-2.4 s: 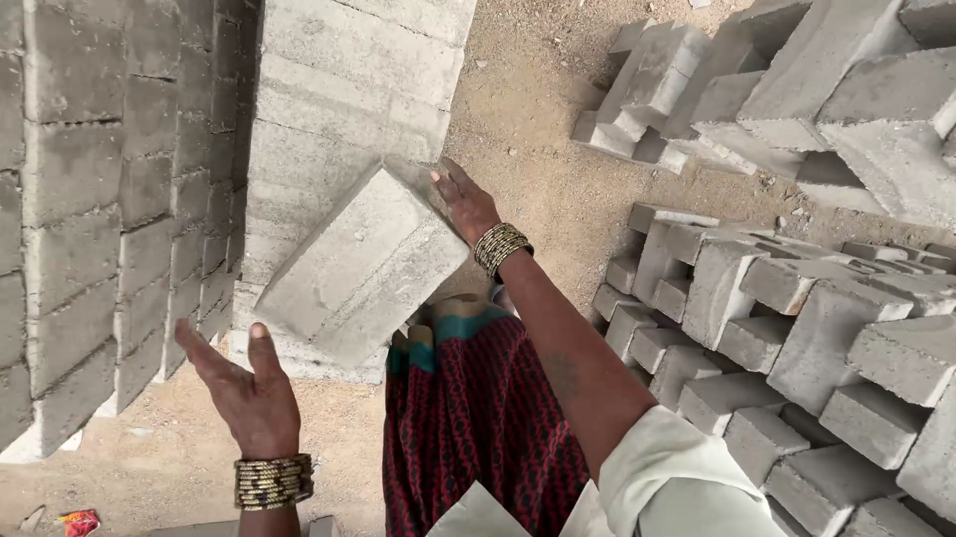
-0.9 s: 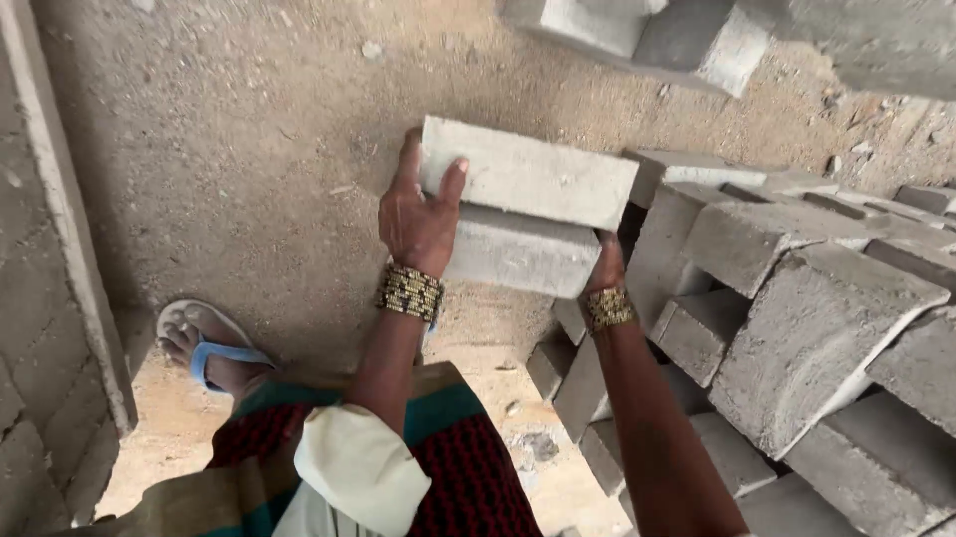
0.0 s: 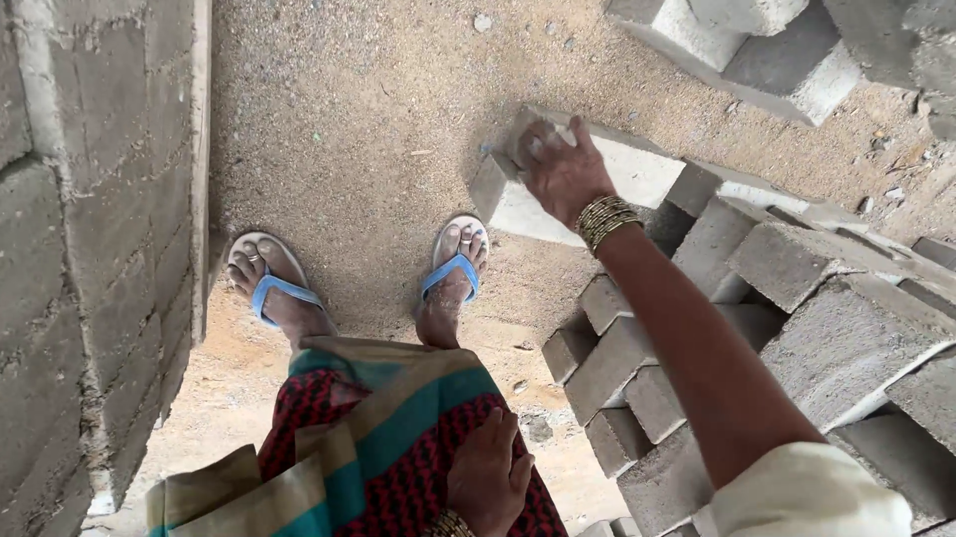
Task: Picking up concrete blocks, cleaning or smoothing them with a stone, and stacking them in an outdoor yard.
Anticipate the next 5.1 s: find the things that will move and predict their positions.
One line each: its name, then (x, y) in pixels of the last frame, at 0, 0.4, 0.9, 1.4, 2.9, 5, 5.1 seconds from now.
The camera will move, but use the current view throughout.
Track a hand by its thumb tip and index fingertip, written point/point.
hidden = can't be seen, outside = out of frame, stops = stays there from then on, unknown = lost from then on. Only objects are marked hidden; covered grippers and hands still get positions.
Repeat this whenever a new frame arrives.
grey concrete block: (612, 161) (608, 123) (633, 113) (631, 125) stops
left hand: (529, 455)/(509, 412) (541, 456)/(523, 410) (538, 469)/(523, 421) (543, 469)/(528, 418) outside outside outside
right hand: (527, 169)/(504, 152) (598, 169)/(656, 88) (617, 156)/(662, 74) (530, 240)/(549, 165) (345, 500)/(340, 483) unknown

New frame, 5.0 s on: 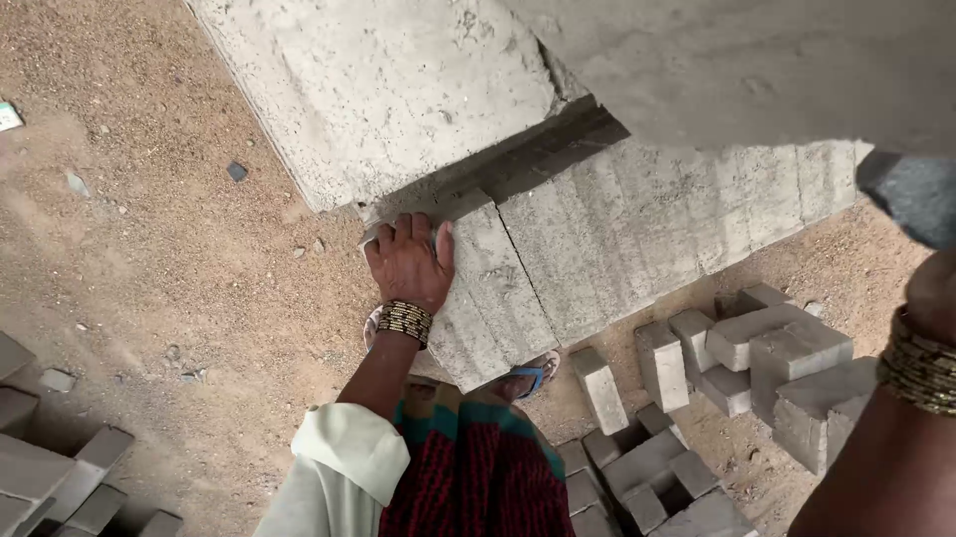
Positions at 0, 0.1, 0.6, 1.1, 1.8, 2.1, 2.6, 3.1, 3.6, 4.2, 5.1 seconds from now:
blue-grey smoothing stone: hidden (738, 245) (795, 402) (473, 282) (512, 246) (543, 274) (615, 263) (377, 450) (333, 353) (267, 417) (612, 364)
grey concrete block: (445, 316) (445, 316) (445, 316) (445, 316) (453, 293) (461, 309) (461, 303) (439, 303) stops
left hand: (447, 226)/(424, 224) (439, 226)/(421, 223) (415, 224)/(402, 202) (425, 225)/(417, 208) (423, 221)/(426, 208) (415, 227)/(416, 219) (437, 224)/(435, 223) (356, 446)/(388, 424) (301, 347)/(308, 343) (230, 397)/(251, 397) (463, 458)/(447, 407)

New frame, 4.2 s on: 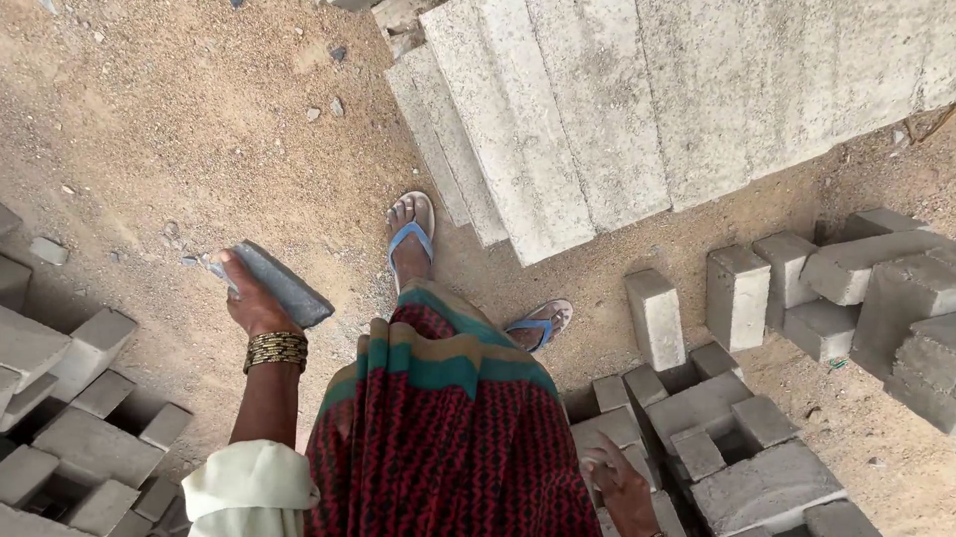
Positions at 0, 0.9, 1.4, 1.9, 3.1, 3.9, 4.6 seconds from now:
blue-grey smoothing stone: (278, 285) (755, 224) (823, 88) stops
grey concrete block: (508, 131) (508, 131) (498, 133) (450, 134) (732, 346) (729, 357) (729, 357)
grey concrete block: (600, 112) (600, 112) (600, 112) (600, 112) hidden (611, 128) (604, 132)
left hand: (230, 247)/(260, 261) (527, 334)/(506, 273) (498, 277)/(462, 225) (510, 278)/(483, 233) (482, 233)/(455, 205) (475, 228)/(461, 208) (468, 232)/(462, 217)
right hand: (588, 454)/(597, 429) (698, 252)/(756, 209) (443, 65)/outside (430, 187)/(471, 70) (722, 340)/(758, 374) outside (523, 211)/(617, 104)

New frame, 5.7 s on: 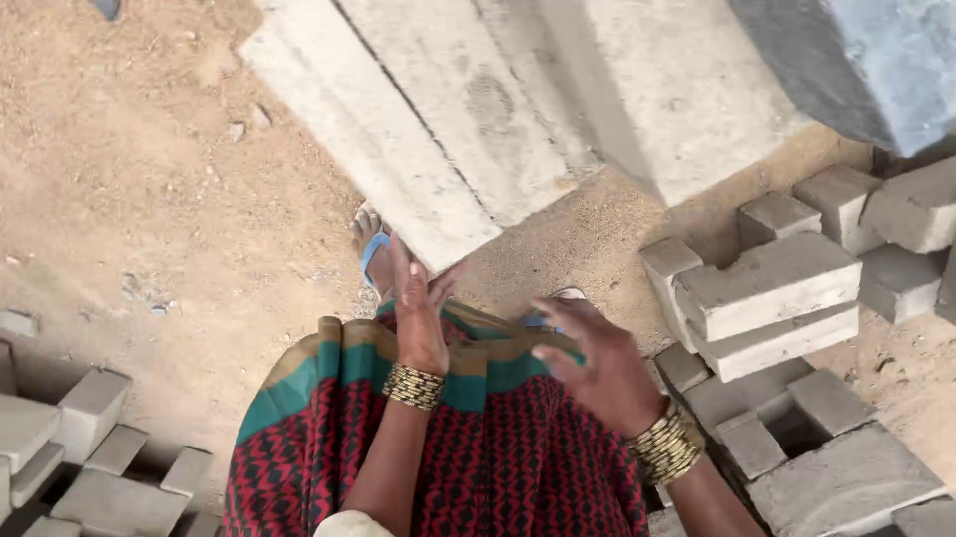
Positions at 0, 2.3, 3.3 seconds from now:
grey concrete block: hidden (486, 161) (542, 285)
left hand: (414, 262)/(398, 235) (392, 259)/(385, 226) (431, 256)/(385, 222)
right hand: (544, 349)/(546, 297) (343, 35)/(387, 23) (546, 356)/(604, 265)

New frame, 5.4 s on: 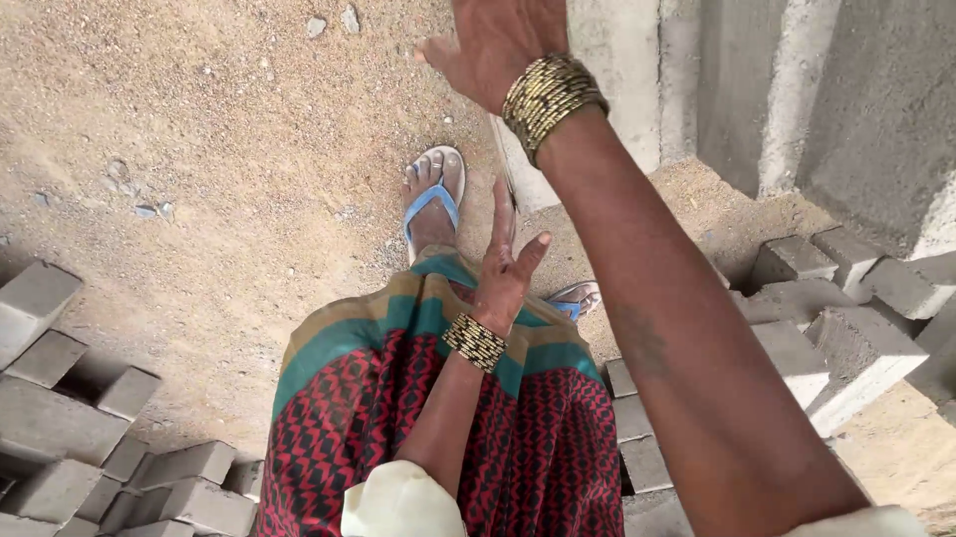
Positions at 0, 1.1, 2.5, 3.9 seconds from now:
grey concrete block: (535, 149) (582, 296) (893, 469) (893, 469)
grey concrete block: (615, 82) (615, 82) hidden (881, 410)
left hand: (549, 235)/(497, 179) (451, 233)/(441, 204) (515, 241)/(500, 217) (595, 262)/(567, 233)
right hand: (436, 61)/outside (555, 341)/(637, 271) unknown

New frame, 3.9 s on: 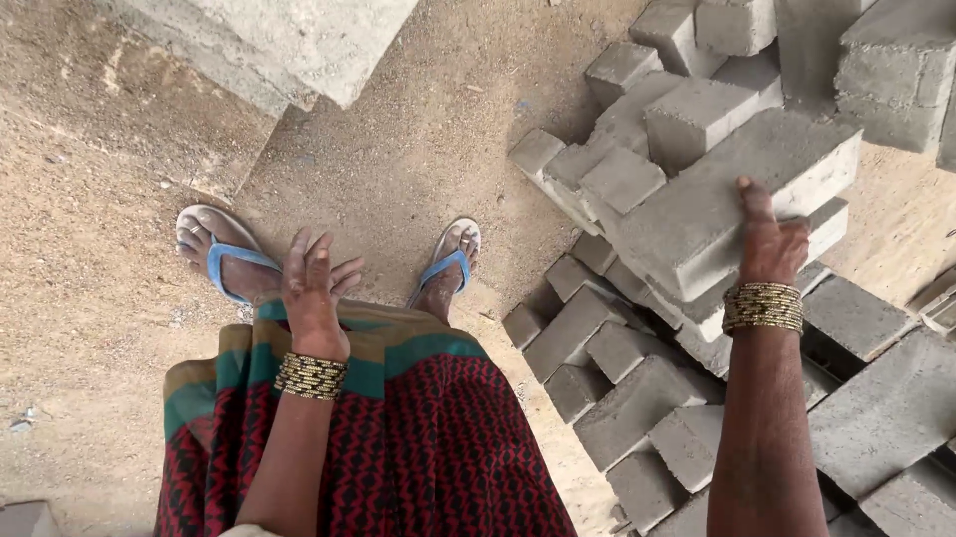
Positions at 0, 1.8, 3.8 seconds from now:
right hand: (733, 203)/(783, 235) outside unknown

